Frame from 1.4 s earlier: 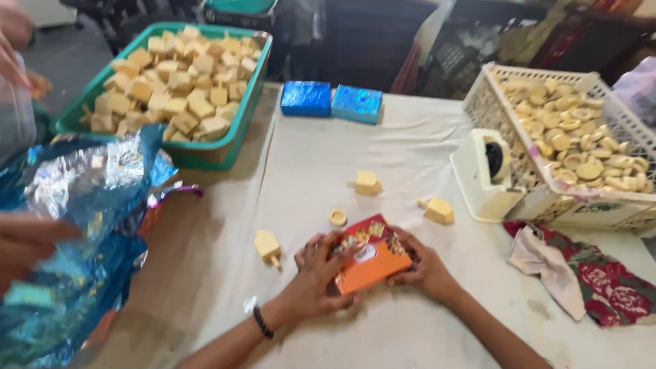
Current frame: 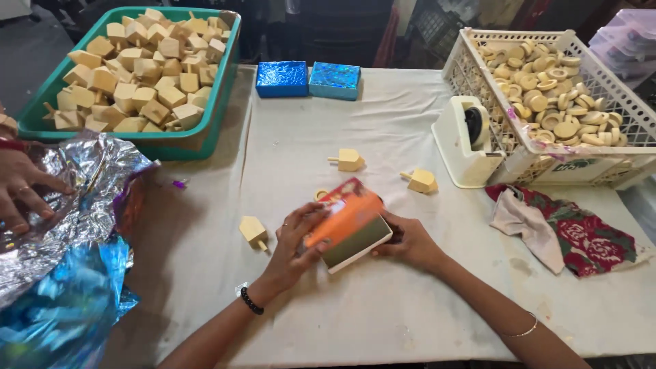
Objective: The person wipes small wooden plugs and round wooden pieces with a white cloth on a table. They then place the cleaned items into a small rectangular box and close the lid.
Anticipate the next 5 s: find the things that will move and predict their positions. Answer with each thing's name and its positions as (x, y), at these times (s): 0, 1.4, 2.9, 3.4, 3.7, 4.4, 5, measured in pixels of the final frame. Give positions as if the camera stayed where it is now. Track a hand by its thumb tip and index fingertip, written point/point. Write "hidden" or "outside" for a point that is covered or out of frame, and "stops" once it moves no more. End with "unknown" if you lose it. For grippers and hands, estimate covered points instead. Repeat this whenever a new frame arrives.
red and orange box lid: (343, 217) (310, 212) (334, 251) (339, 229) (350, 231) (309, 240) (279, 238)
white box base: (358, 244) (338, 227) stops
white cloth: (527, 228) (506, 210) (331, 216) (328, 262) (323, 261) (411, 166) (388, 210)
left hand: (331, 251)/(330, 217) (275, 229)/(313, 217) (306, 229)/(317, 206) (300, 229)/(313, 205) (303, 229)/(318, 207) (290, 221)/(303, 212) (284, 226)/(306, 220)
right hand: (375, 255)/(371, 216) (513, 217)/(518, 215) (353, 235)/(334, 214) (350, 281)/(343, 277) (322, 278)/(312, 271) (432, 165)/(421, 154) (395, 189)/(374, 191)

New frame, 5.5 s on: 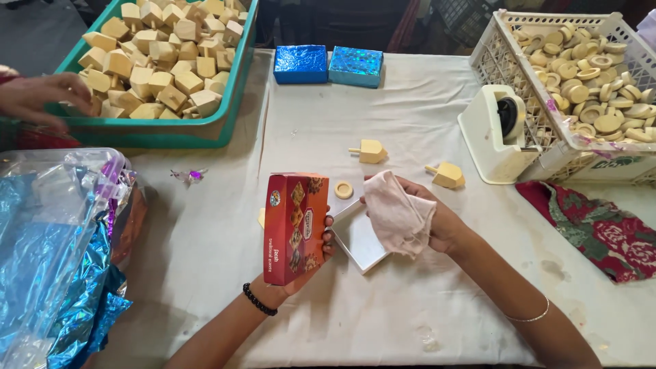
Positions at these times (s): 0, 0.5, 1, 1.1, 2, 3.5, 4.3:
red and orange box lid: (296, 228) (293, 226) (301, 229) (306, 232) (396, 312) (317, 236) (350, 287)
white cloth: (398, 213) (379, 219) (405, 217) (408, 217) (383, 232) (344, 272) (353, 234)
left hand: (298, 217)/(322, 211) (296, 214)/(322, 210) (306, 217)/(341, 218) (314, 220)/(351, 228) (376, 281)/(382, 275) (365, 262)/(380, 246) (364, 286)/(387, 299)
right hand: (392, 194)/(371, 179) (404, 213)/(371, 189) (444, 191)/(426, 139) (449, 187)/(435, 138) (425, 221)/(444, 129) (362, 251)/(338, 216) (365, 203)/(371, 194)

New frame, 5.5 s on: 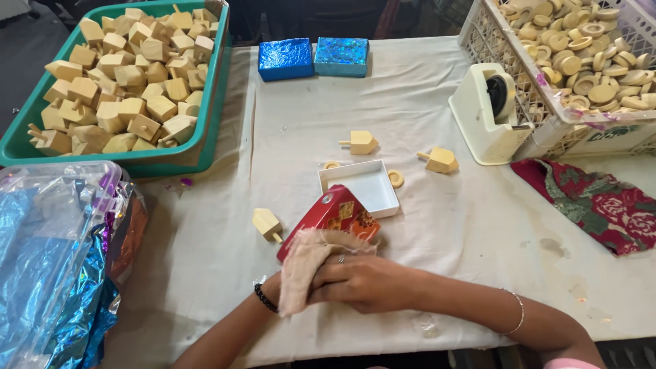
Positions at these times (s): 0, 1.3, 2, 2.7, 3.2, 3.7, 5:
red and orange box lid: (333, 220) (286, 178) (275, 171) stops
white cloth: (308, 264) (519, 204) stops
wooden plug with peg: (441, 160) (442, 152) (384, 193) stops
wooden plug with peg: (362, 142) (362, 142) (362, 142) (344, 203) (340, 209) (342, 203) (342, 203)
round wooden disc: (331, 165) (331, 165) (331, 165) (331, 165) (331, 165) (331, 165) (356, 189)
round wooden disc: (395, 178) (395, 178) (395, 178) (395, 178) (395, 178) (393, 173) (363, 176)
left hand: (348, 255)/(360, 242) (297, 198)/(266, 173) (335, 236)/(344, 222) (342, 240)/(304, 173) (348, 249)/(331, 195) (312, 184)/(326, 172) (353, 191)/(356, 175)
right hand: (340, 289)/(312, 293) (436, 163)/(448, 150) (360, 167)/(370, 146) (357, 210)/(340, 209) (355, 214)/(338, 215) (401, 175)/(381, 160) (389, 176)/(378, 167)

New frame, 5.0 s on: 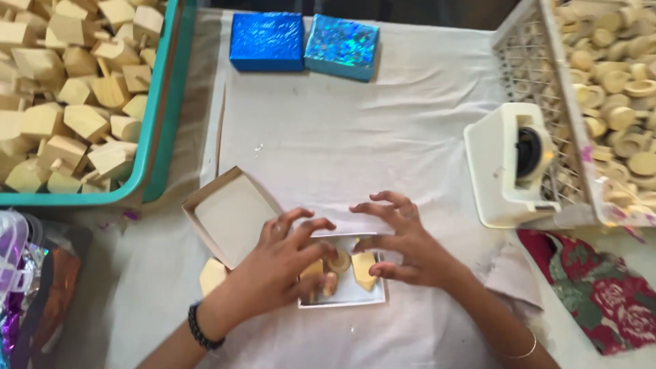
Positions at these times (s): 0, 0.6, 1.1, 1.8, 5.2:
white box base: (343, 272) (343, 272) (343, 272) (343, 272) (346, 223)
round wooden disc: (329, 284) (331, 269) (333, 272) (335, 274) (337, 245)
round wooden disc: (339, 260) (338, 241) (328, 223) stops
left hand: (325, 282)/(331, 258) (340, 310)/(336, 285) (335, 298)/(338, 280) (340, 303)/(333, 289) (336, 251)/(348, 235)
right hand: (371, 272)/(360, 249) (357, 258)/(339, 252) (387, 235)/(350, 226) (399, 203)/(375, 189) outside

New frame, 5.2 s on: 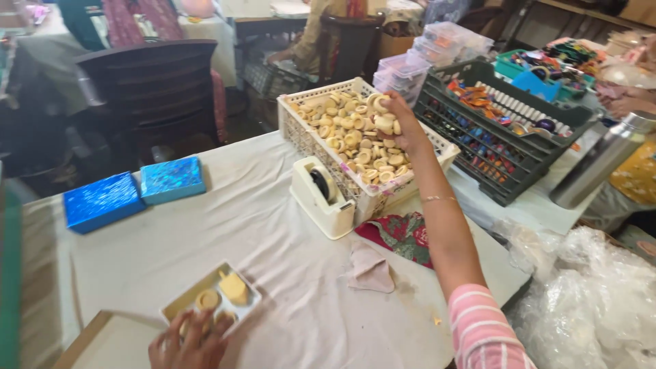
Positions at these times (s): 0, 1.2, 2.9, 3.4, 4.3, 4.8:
white box base: (212, 304) (168, 310) stops
handful of round wooden discs: (385, 115) (280, 264) (527, 241) hidden hidden hidden
round wooden disc: hidden hidden (270, 287) (270, 287) (285, 265) (417, 131)
left hand: (222, 337)/(224, 315) (247, 364)/(237, 335) outside/(238, 338) (244, 357)/(234, 340) (284, 275)/(284, 257) (386, 156)/(405, 133)
right hand: (380, 105)/(381, 97) (275, 293)/(259, 265) (532, 249)/(565, 275) (407, 167)/(406, 157) (379, 248)/(371, 202) (431, 243)/(434, 198)

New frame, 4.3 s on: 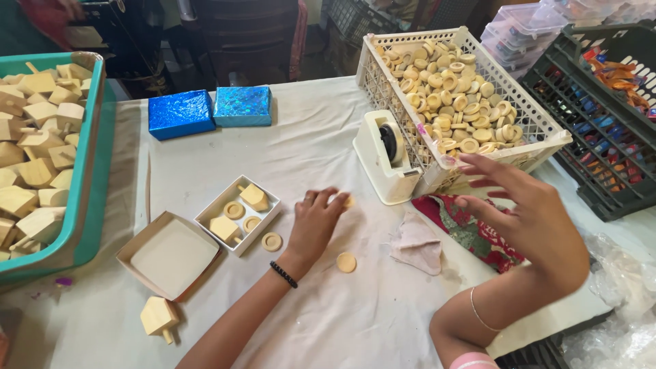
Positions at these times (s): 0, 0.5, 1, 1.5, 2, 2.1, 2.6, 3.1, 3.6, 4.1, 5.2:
white cloth: (415, 245) (415, 245) (415, 245) (414, 245) (293, 242) (291, 248) (296, 248) (290, 258) (290, 261) stops
round wooden disc: (346, 262) (346, 262) (318, 261) (290, 259) (273, 276) (275, 276) (286, 280) (291, 280) hidden hidden hidden
round wooden disc: (346, 202) (555, 72) hidden hidden hidden hidden hidden hidden hidden hidden hidden
left hand: (344, 212)/(347, 194) (497, 102)/(534, 76) (348, 280)/(361, 262) (292, 268)/(296, 246) (280, 274)/(290, 262) (283, 278)/(294, 269) (289, 291)/(285, 276) (289, 292)/(285, 275) (293, 295)/(286, 292) (290, 291)/(286, 279) (289, 292)/(283, 273)
right hand: (460, 202)/(465, 151) (524, 211)/(544, 163) (479, 212)/(491, 164) (403, 233)/(409, 223) (300, 281)/(296, 270) (298, 281)/(296, 272) (302, 276)/(296, 265) (306, 272)/(301, 262) (297, 290)/(292, 276) (304, 277)/(298, 264) (302, 283)/(299, 273)

